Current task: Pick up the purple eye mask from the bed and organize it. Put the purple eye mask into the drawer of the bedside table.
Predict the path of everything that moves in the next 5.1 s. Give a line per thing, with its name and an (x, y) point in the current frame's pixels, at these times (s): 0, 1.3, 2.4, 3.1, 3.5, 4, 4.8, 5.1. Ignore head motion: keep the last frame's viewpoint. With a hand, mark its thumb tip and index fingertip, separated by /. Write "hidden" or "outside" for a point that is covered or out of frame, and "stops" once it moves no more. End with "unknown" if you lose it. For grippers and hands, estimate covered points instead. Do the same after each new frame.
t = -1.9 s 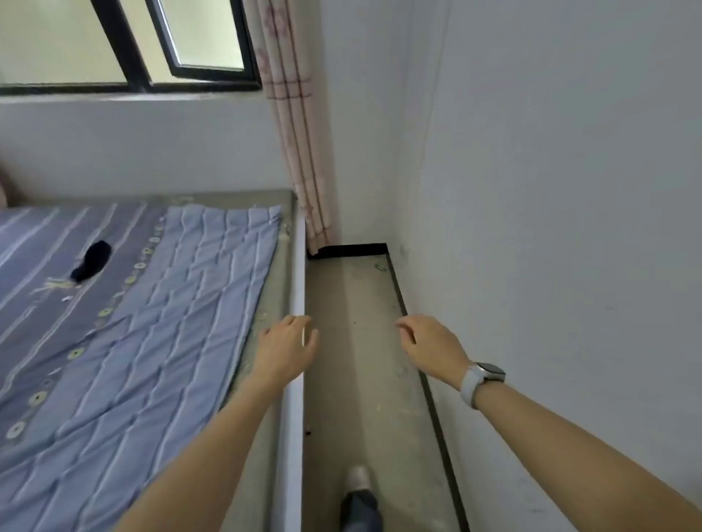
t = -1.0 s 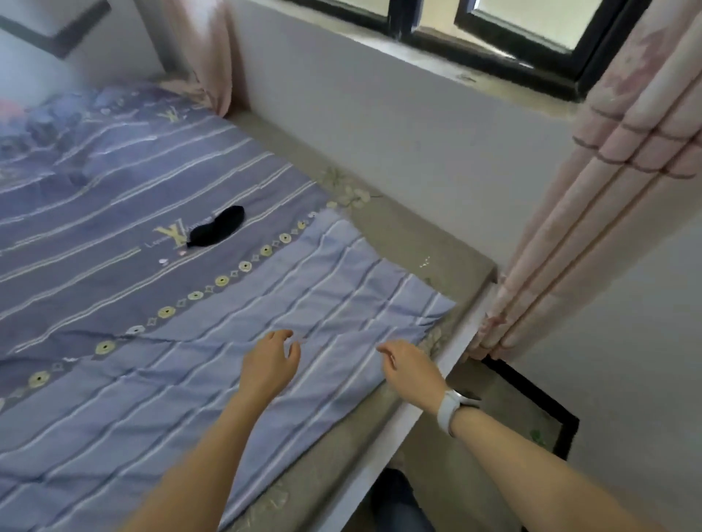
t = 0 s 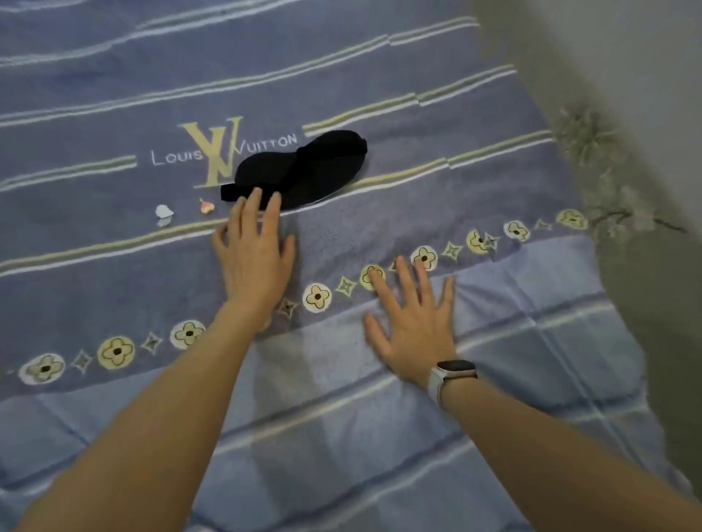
right hand: (365, 312)/(374, 266) outside unknown

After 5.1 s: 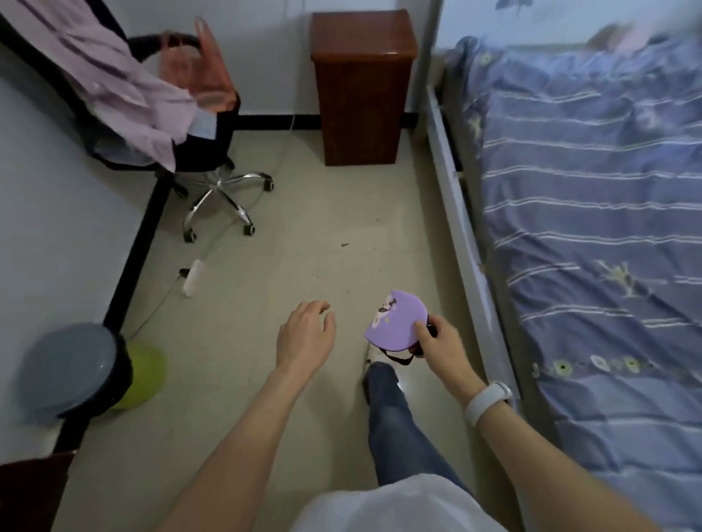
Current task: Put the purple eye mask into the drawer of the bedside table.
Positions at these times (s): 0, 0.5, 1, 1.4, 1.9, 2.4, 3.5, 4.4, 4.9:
purple eye mask with black back: (397, 324) (408, 117) (387, 43) (381, 46) (382, 42) (382, 42) (382, 42) (368, 69) (384, 98)
wooden bedside table drawer: (363, 75) (363, 75) (363, 75) (363, 75) (363, 75) (363, 76) (364, 90) (363, 80) (363, 80)
left hand: (325, 313)/(325, 307) (355, 104)/(354, 106) (346, 45)/(344, 46) (349, 64)/(345, 58) (338, 92)/(319, 90) (334, 89)/(317, 79) (337, 88)/(317, 87) (362, 71)/(357, 67) (367, 91)/(365, 92)
right hand: (417, 324)/(411, 324) (419, 116)/(415, 110) (395, 36)/(394, 40) (388, 43)/(386, 47) (396, 89)/(402, 81) (399, 83)/(408, 75) (411, 44)/(411, 46) (374, 66)/(375, 64) (394, 89)/(394, 93)

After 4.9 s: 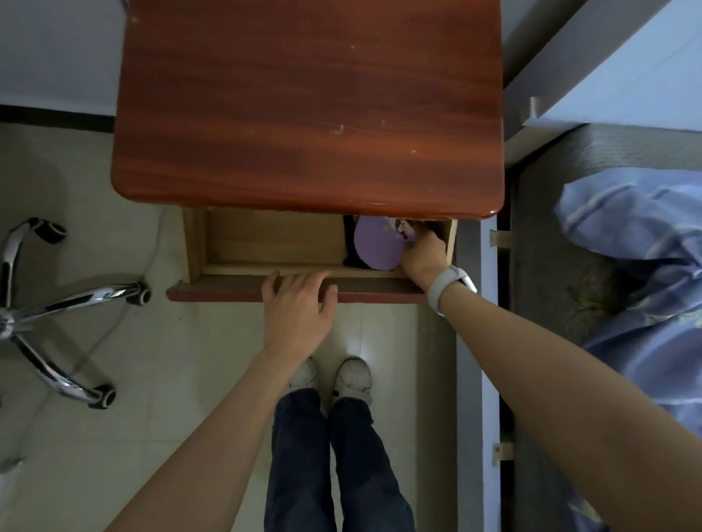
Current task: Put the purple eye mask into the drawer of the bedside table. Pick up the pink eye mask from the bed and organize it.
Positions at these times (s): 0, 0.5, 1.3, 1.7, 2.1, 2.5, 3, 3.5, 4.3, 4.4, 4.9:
purple eye mask with black back: (377, 241) (386, 239) (388, 234) (396, 239) stops
left hand: (329, 286)/(325, 272) (333, 294)/(326, 282) (317, 277)/(317, 276) (317, 285)/(318, 292) (322, 284)/(323, 282) (424, 292)/(421, 279) outside outside outside outside outside
right hand: (409, 241)/(405, 236) (407, 259)/(412, 235) (348, 261)/(347, 247) (366, 269)/(374, 261) (381, 267)/(380, 268) (512, 309)/(488, 293) outside outside outside outside outside

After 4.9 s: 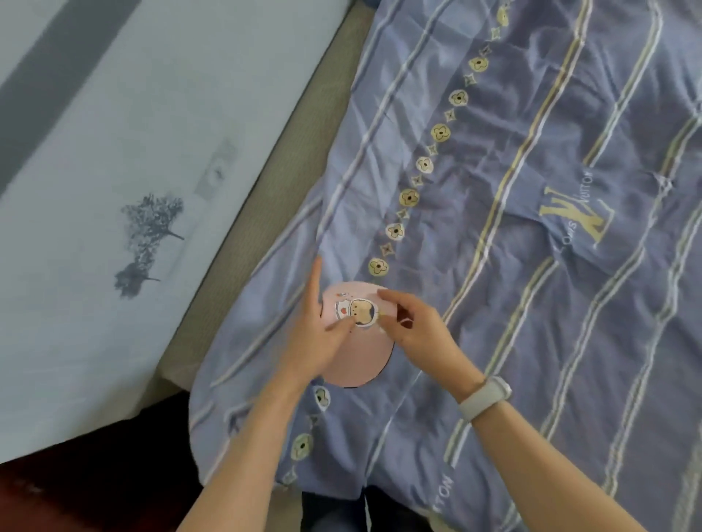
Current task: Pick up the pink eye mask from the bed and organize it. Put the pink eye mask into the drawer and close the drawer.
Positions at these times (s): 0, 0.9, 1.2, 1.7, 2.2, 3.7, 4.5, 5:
pink eye mask: (355, 331) outside outside outside outside outside outside hidden
left hand: (355, 319)/(326, 259) outside outside outside outside outside outside outside
right hand: (377, 316)/(374, 292) outside outside outside outside outside outside outside

